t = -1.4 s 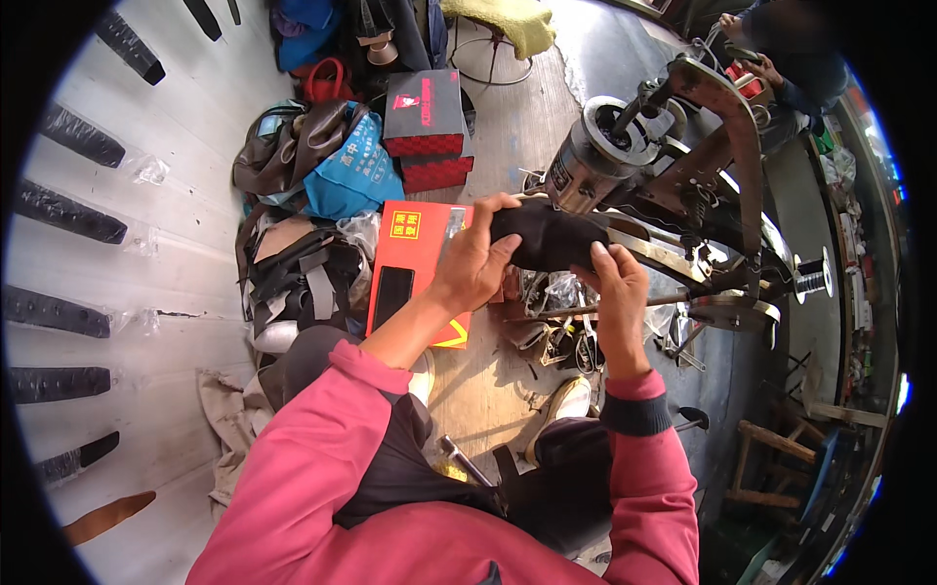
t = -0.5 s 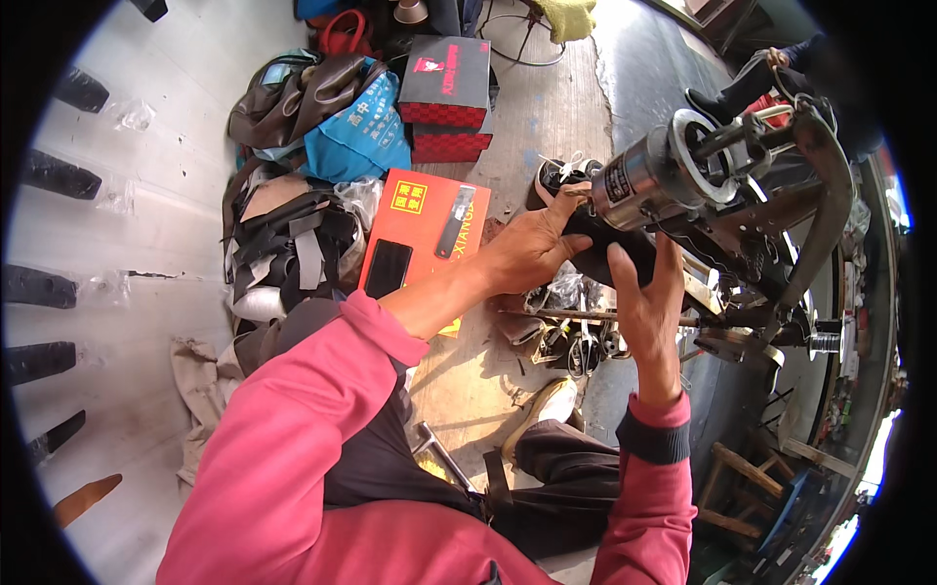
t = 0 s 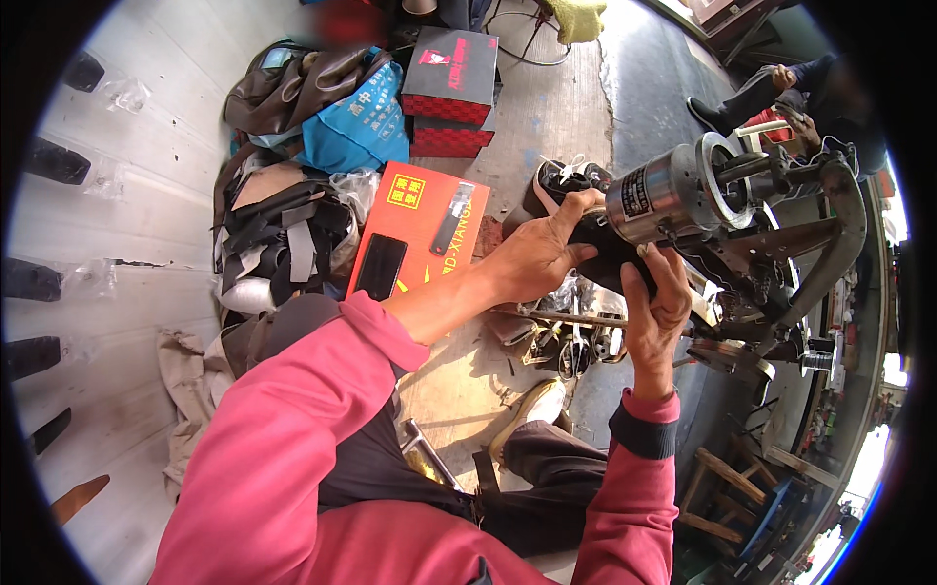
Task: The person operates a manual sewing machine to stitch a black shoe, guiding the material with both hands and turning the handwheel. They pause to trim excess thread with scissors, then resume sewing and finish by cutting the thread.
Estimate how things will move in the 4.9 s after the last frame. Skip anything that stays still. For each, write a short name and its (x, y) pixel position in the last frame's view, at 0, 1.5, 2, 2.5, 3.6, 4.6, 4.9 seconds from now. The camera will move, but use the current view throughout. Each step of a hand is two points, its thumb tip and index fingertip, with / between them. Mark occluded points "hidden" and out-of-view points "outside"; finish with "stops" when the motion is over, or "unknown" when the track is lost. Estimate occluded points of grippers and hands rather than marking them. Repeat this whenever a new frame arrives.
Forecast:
black shoe: (611, 256) (625, 266) (624, 268) (627, 275) (627, 279) stops
left hand: (590, 249)/(601, 197) (583, 248)/(591, 195) (584, 248)/(596, 198) (590, 246)/(592, 202) (604, 244)/(588, 215) (627, 253)/(619, 209) (624, 252)/(615, 217)
right hand: (629, 267)/(636, 247) (755, 380)/(749, 384) (687, 350)/(679, 355) (690, 354)/(683, 364) (683, 349)/(675, 355) (736, 372)/(732, 375) (696, 350)/(686, 355)

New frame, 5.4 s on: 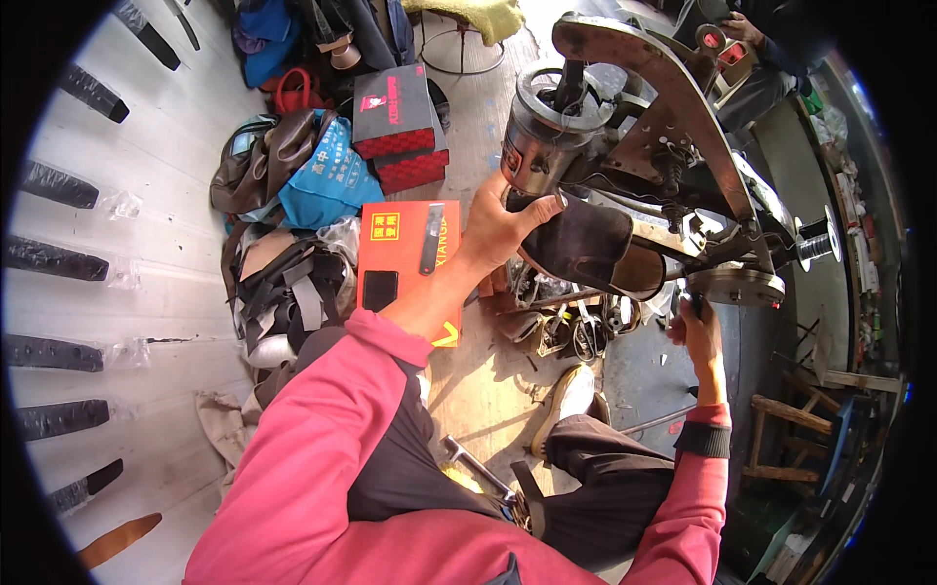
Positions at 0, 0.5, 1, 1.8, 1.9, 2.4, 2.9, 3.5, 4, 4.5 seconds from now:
left hand: (562, 205)/(549, 175) (564, 211)/(549, 173) (568, 204)/(542, 163) (573, 245)/(565, 158) (572, 231)/(540, 147) (570, 238)/(557, 170) (574, 236)/(545, 176) (561, 241)/(548, 162) (559, 242)/(548, 162) (551, 235)/(535, 180)
right hand: (684, 299)/(682, 306) (723, 303)/(722, 307) (766, 301)/(763, 309) (684, 295)/(681, 302) (684, 294)/(682, 300) (770, 300)/(768, 302) (734, 289)/(730, 293) (711, 292)/(707, 301) (688, 296)/(687, 307) (715, 305)/(715, 310)

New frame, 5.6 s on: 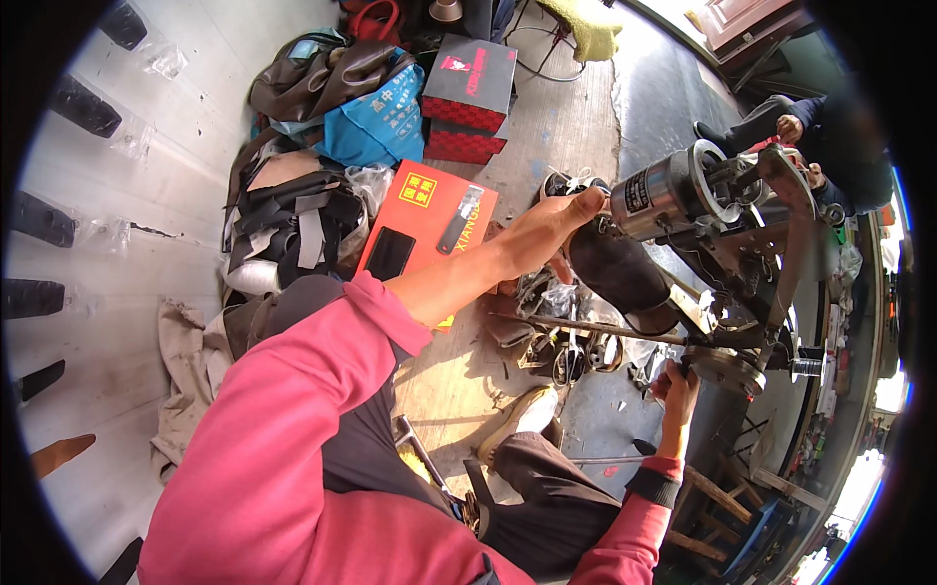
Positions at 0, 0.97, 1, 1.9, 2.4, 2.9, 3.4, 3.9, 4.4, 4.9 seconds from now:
black shoe: (619, 272) (622, 264) (624, 266) (634, 264) (636, 266) (638, 265) (628, 263) (635, 264) (643, 266) (635, 265)
left hand: (597, 193)/(612, 213) (590, 201)/(618, 214) (589, 200)/(618, 214) (598, 204)/(622, 223) (598, 207)/(622, 218) (602, 212)/(625, 222) (589, 176)/(621, 217) (621, 276)/(627, 225) (624, 272)/(635, 217) (615, 247)/(617, 219)
right hand: (673, 361)/(669, 368) (718, 376)/(713, 382) (734, 381)/(729, 385) (699, 380)/(698, 381) (729, 392)/(731, 387) (744, 392)/(743, 390) (676, 361)/(671, 371) (673, 359)/(670, 368) (744, 391)/(740, 396) (673, 361)/(670, 368)

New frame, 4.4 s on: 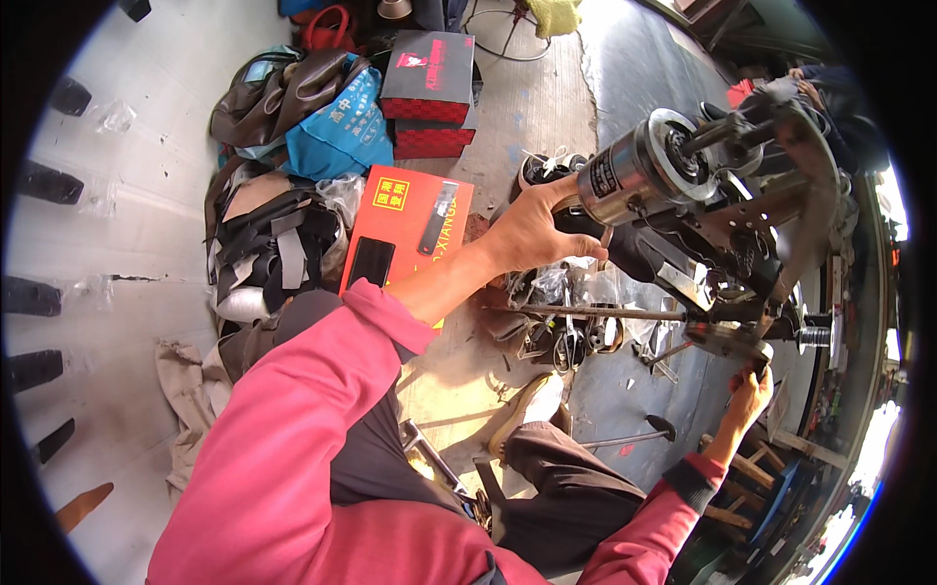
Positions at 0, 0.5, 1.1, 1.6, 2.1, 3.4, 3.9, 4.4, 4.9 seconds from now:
black shoe: (627, 247) (619, 247) (618, 250) (620, 255) (619, 261) (612, 259) (612, 264) (612, 270) (616, 271)
left hand: (607, 256)/(612, 196) (594, 230)/(594, 199) (598, 231)/(598, 187) (593, 229)/(594, 191) (590, 233)/(583, 199) (586, 265)/(581, 230) (584, 259)/(570, 231) (577, 273)/(575, 230) (595, 271)/(581, 235)
right hand: (752, 360)/(749, 365) (674, 336)/(672, 344) (670, 340)/(668, 345) (717, 359)/(716, 358) (750, 366)/(748, 359) (672, 341)/(671, 352) (729, 359)/(726, 360) (749, 365)/(746, 361) (703, 351)/(698, 351)

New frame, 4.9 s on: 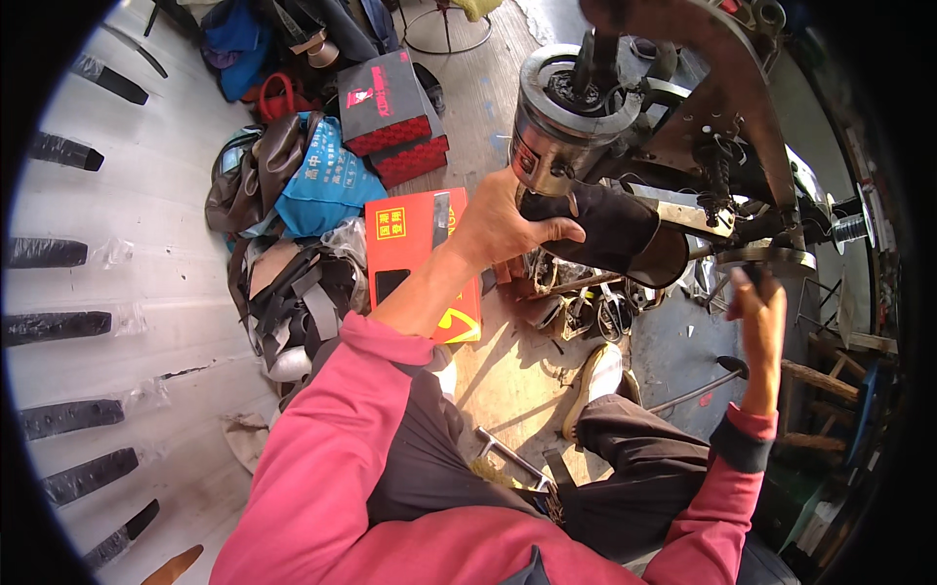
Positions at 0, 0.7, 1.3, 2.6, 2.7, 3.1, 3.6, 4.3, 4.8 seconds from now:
black shoe: (611, 228) (610, 228) (609, 231) (608, 241) (608, 240) (603, 244) (598, 235) (611, 238) (596, 240)
left hand: (585, 237)/(563, 204) (597, 211)/(571, 161) (597, 201)/(565, 149) (599, 223)/(543, 141) (594, 224)/(529, 141) (607, 220)/(528, 132) (585, 229)/(519, 161) (594, 210)/(551, 153) (540, 213)/(511, 167)
right hand: (742, 280)/(738, 281) (718, 275)/(717, 283) (717, 278)/(717, 286) (787, 279)/(786, 276) (772, 276)/(772, 283) (711, 274)/(714, 284) (712, 274)/(714, 281) (796, 277)/(795, 273) (710, 275)/(714, 284)

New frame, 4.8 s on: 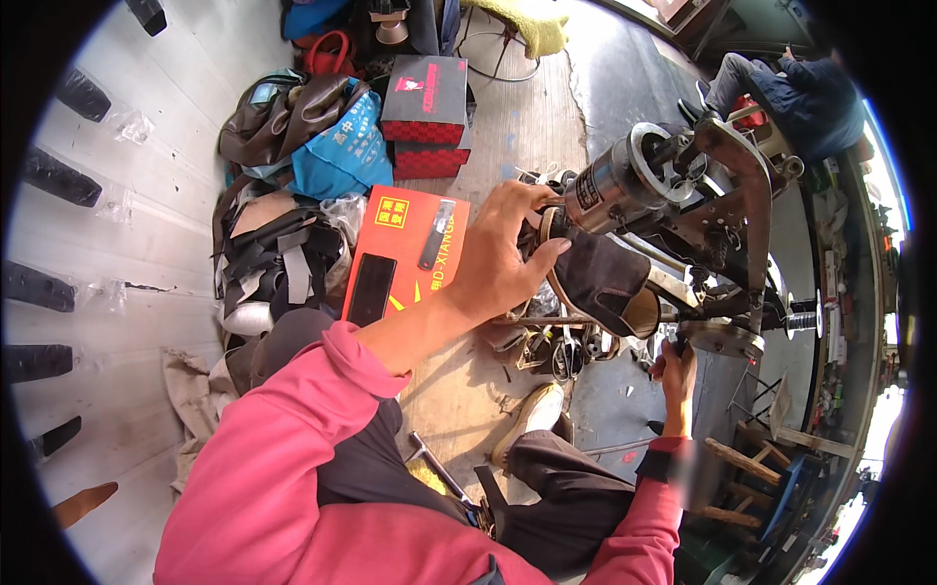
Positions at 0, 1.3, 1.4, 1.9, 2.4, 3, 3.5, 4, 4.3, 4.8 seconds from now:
left hand: (560, 242)/(552, 197) (582, 234)/(583, 209) (585, 233)/(587, 208) (593, 260)/(588, 202) (565, 236)/(575, 205) (582, 268)/(568, 207) (581, 265)/(576, 211) (577, 267)/(577, 212) (576, 267)/(578, 211) (597, 259)/(586, 201)
right hand: (666, 342)/(666, 350) (666, 340)/(664, 348) (666, 340)/(663, 347) (698, 341)/(696, 344) (686, 348)/(687, 355) (687, 340)/(685, 345) (675, 344)/(675, 355) (711, 353)/(711, 358) (712, 342)/(708, 347) (672, 343)/(670, 355)

